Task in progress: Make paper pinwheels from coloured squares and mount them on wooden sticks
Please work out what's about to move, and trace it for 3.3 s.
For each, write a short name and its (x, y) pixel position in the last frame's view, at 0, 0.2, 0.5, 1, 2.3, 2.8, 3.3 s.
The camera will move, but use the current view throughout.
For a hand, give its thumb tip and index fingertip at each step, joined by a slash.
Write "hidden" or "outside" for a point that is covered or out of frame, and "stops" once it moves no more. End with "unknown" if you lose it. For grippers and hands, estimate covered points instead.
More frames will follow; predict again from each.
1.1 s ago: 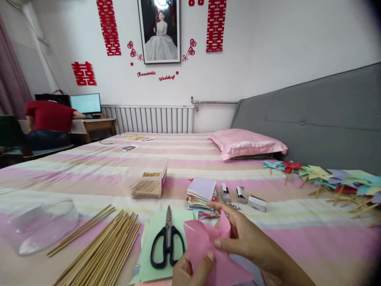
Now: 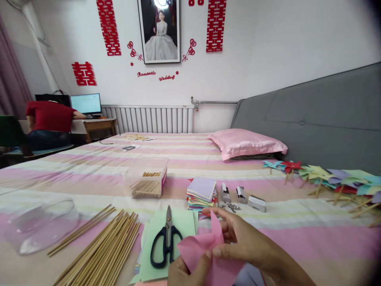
pink paper pinwheel: (207, 253) (201, 251) (193, 249) (192, 248) (191, 245) (191, 246) (190, 243)
right hand: (214, 256)/(203, 212) (215, 235)/(209, 200) (224, 257)/(210, 242) (215, 268)/(201, 266) (200, 243)/(210, 244) (203, 242)/(210, 248) (199, 242)/(208, 235)

